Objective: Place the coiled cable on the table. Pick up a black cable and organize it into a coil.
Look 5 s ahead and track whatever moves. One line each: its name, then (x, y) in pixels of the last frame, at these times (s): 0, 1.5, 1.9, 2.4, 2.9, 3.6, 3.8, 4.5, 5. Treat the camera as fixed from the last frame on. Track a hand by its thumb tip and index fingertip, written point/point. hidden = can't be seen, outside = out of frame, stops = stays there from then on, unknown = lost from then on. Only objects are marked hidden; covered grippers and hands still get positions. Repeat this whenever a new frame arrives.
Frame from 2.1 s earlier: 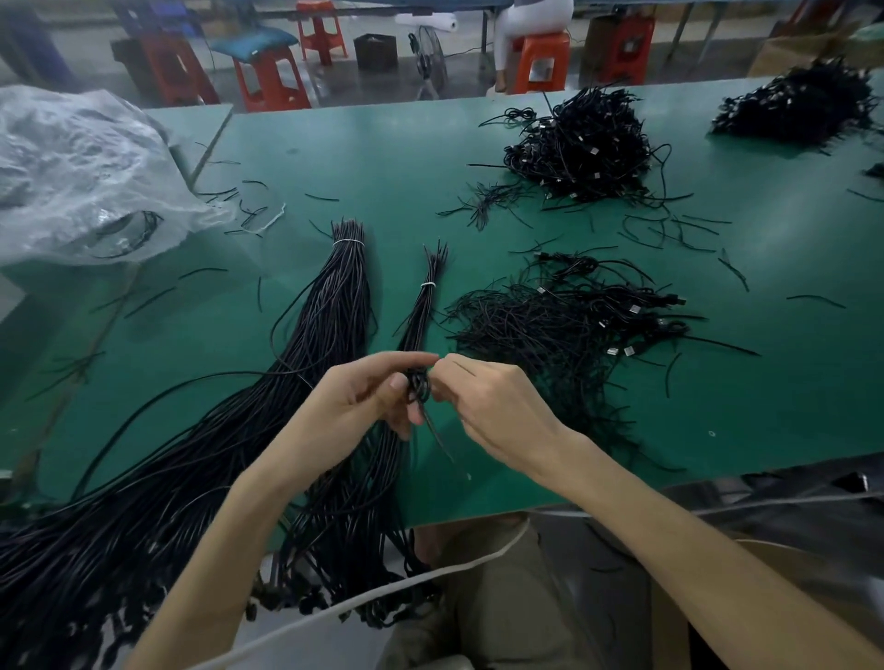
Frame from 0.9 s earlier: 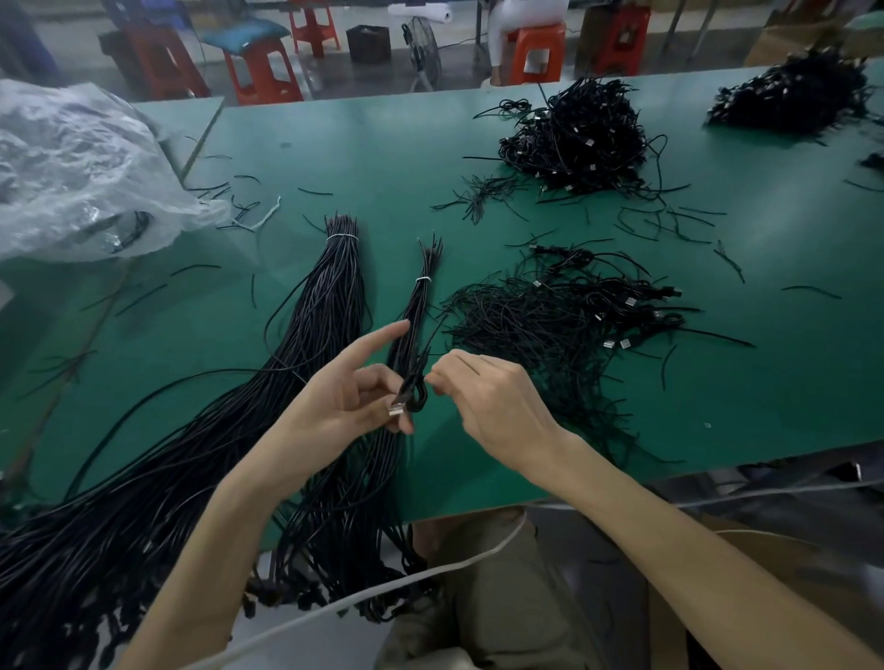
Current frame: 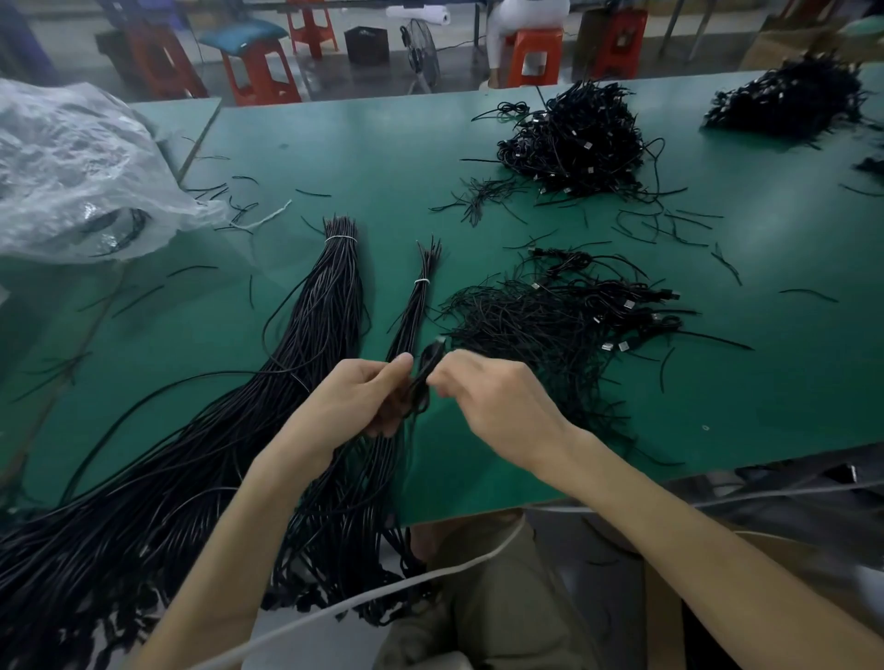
black USB cable: hidden (416, 405) (439, 332) (502, 347) (516, 271) (476, 420) (482, 415) (523, 374) (390, 411)
left hand: (408, 355)/(415, 406) (408, 408)/(423, 419) (384, 373)/(403, 417) (431, 429)/(442, 409) (422, 380)/(433, 380) (275, 328)/(283, 332) (281, 328)/(301, 335) (441, 455)/(457, 482) (350, 318)/(404, 306)
right hand: (438, 366)/(445, 381) (440, 387)/(408, 381) (500, 308)/(478, 316) (577, 311)/(559, 301) (575, 334)/(549, 340) (521, 479)/(525, 521) (535, 475)/(538, 517) (585, 341)/(595, 382) (427, 488)/(454, 559)

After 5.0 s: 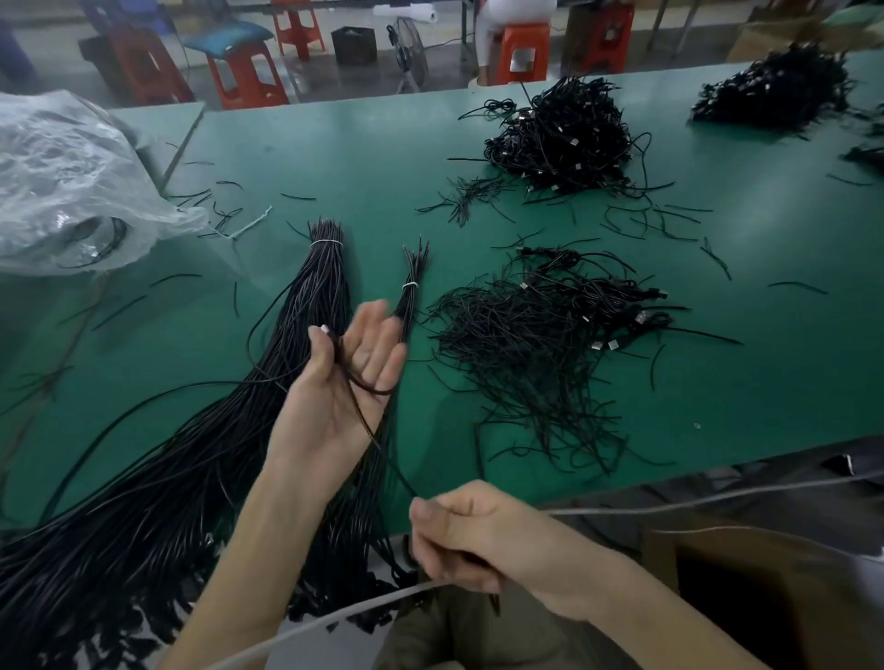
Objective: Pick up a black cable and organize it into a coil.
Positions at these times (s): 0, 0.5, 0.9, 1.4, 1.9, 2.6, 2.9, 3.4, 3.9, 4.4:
black USB cable: (370, 421) (438, 413) (386, 434) (422, 410) (404, 407) (406, 397) (415, 385) (414, 411) (425, 420) (404, 354)
left hand: (330, 326)/(384, 312) (429, 411)/(467, 417) (349, 334)/(375, 350) (436, 404)/(475, 438) (367, 349)/(384, 376) (406, 367)/(431, 398) (419, 395)/(434, 415) (423, 426)/(405, 404) (434, 418)/(420, 445) (390, 371)/(395, 406)
right hand: (409, 500)/(438, 573) (451, 394)/(481, 452) (421, 448)/(460, 506) (446, 388)/(465, 449) (422, 435)/(442, 463) (405, 431)/(409, 382) (423, 423)/(420, 367) (432, 430)/(421, 390) (458, 417)/(440, 418) (506, 354)/(522, 343)

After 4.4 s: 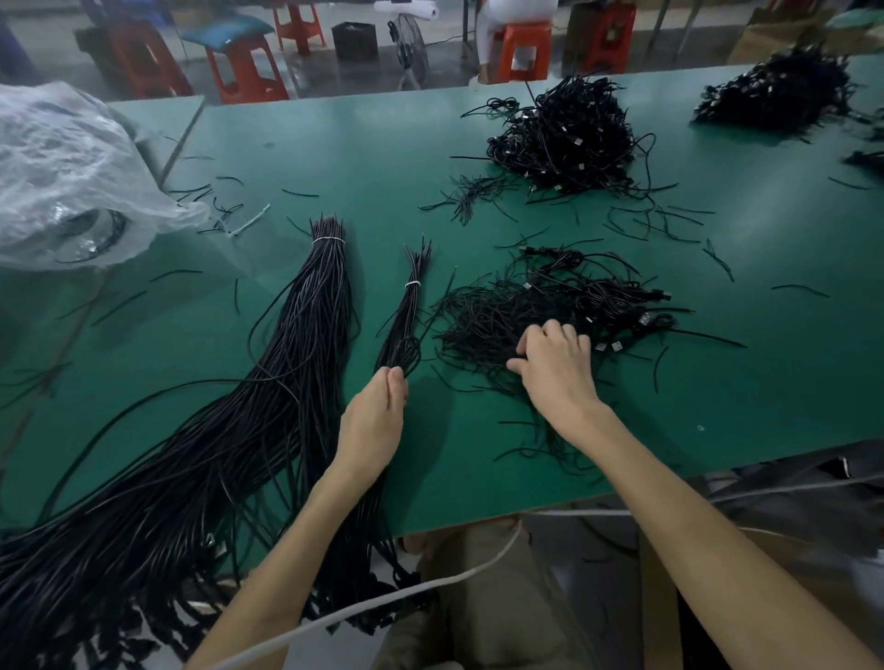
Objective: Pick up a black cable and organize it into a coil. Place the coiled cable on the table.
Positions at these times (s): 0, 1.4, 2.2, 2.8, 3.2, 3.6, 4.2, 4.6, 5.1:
black USB cable: (407, 354) (399, 357) (410, 364) (409, 366) (401, 367) (413, 370) (430, 353) (429, 353) (444, 345)
left hand: (393, 370)/(399, 405) (390, 371)/(395, 407) (392, 367)/(395, 406) (393, 368)/(398, 408) (384, 367)/(390, 407) (390, 362)/(404, 358) (421, 331)/(444, 350) (415, 324)/(427, 338) (448, 353)/(431, 362)
right hand: (510, 354)/(526, 343) (405, 381)/(408, 389) (407, 391)/(417, 374) (400, 391)/(403, 373) (403, 386)/(419, 394) (430, 363)/(443, 369) (448, 358)/(458, 366) (458, 352)/(460, 362) (450, 359)/(463, 373)

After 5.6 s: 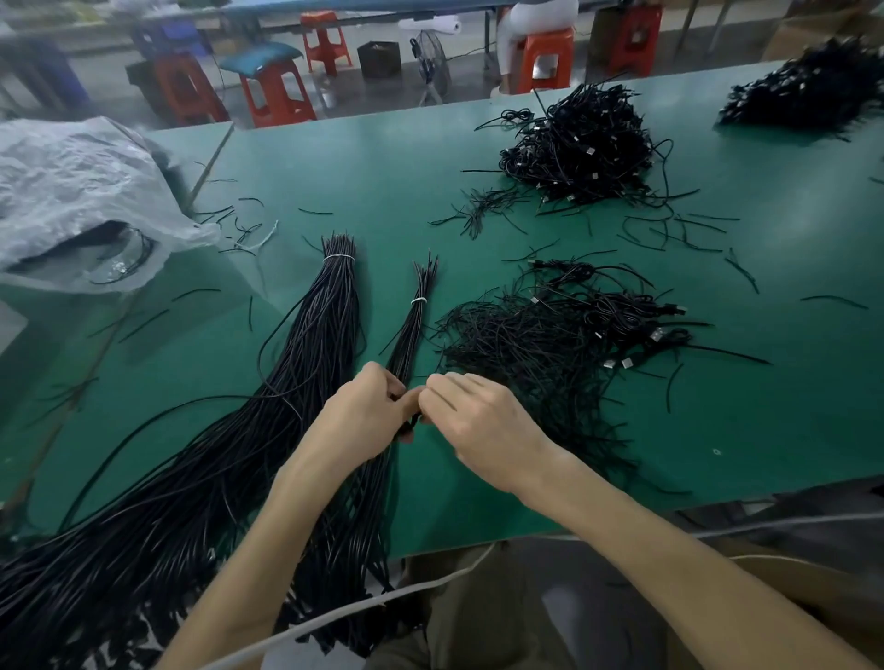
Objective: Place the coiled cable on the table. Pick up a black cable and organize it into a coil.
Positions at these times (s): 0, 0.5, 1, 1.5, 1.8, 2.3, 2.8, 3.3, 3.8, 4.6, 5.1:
black USB cable: (413, 413) (583, 283) (571, 325) hidden hidden hidden hidden hidden hidden hidden hidden
black USB cable: hidden hidden hidden (408, 421) (413, 426) (429, 285) (456, 300) (441, 323) (412, 362) (424, 450) (379, 435)
thin bundle of black cables: (405, 348) (405, 348) (405, 348) (405, 348) (403, 352) (370, 346) (332, 347) stops
left hand: (423, 381)/(405, 395) (419, 424)/(393, 420) (391, 429)/(370, 432) (417, 427)/(408, 437) (400, 426)/(408, 408) (383, 403)/(388, 383) (388, 391)/(416, 415) (301, 345)/(336, 326) (278, 345)/(307, 325) (295, 339)/(295, 412) (318, 336)/(356, 373)
right hand: (456, 392)/(440, 409) (582, 296)/(593, 293) (567, 342)/(582, 312) (411, 406)/(406, 430) (416, 394)/(411, 416) (445, 233)/(428, 249) (549, 243)/(535, 244) (614, 290)/(598, 292) (575, 341)/(558, 351) (551, 342)/(552, 345) (374, 455)/(375, 481)

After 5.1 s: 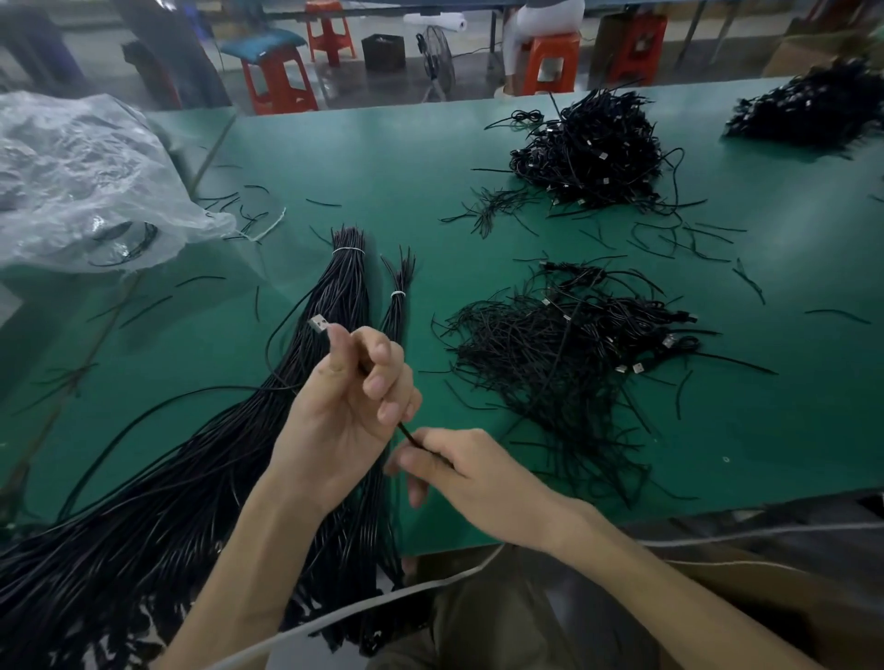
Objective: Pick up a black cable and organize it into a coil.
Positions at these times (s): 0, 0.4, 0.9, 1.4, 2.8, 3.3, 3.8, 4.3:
black USB cable: (405, 431) (427, 409) (384, 391) (416, 424) (382, 391) (403, 418) (401, 392) (404, 398)
left hand: (350, 328)/(389, 368) (448, 431)/(454, 449) (355, 345)/(417, 336) (455, 446)/(449, 475) (355, 348)/(412, 339) (380, 352)/(390, 398) (413, 395)/(439, 415) (423, 412)/(453, 411)
right hand: (396, 452)/(394, 478) (429, 369)/(481, 421) (395, 395)/(428, 455) (461, 327)/(496, 385) (408, 394)/(443, 462) (375, 459)/(382, 384) (397, 439)/(399, 402) (401, 437)/(407, 400)

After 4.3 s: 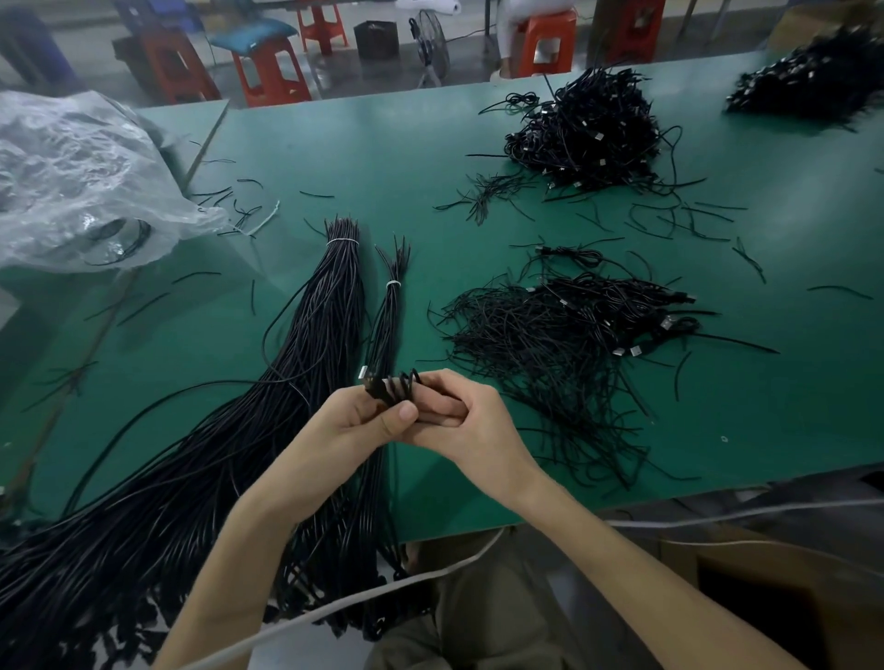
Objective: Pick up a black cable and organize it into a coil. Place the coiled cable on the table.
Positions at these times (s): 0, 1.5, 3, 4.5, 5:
black USB cable: (396, 387) (427, 432) (416, 388) (406, 369) (404, 365)
left hand: (415, 400)/(446, 399) (426, 418)/(401, 456) (406, 385)/(398, 423) (397, 372)/(401, 409) (394, 366)/(400, 407)
right hand: (394, 426)/(400, 388) (462, 436)/(432, 430) (471, 393)/(473, 341) (431, 354)/(433, 355) (423, 388)/(431, 395)

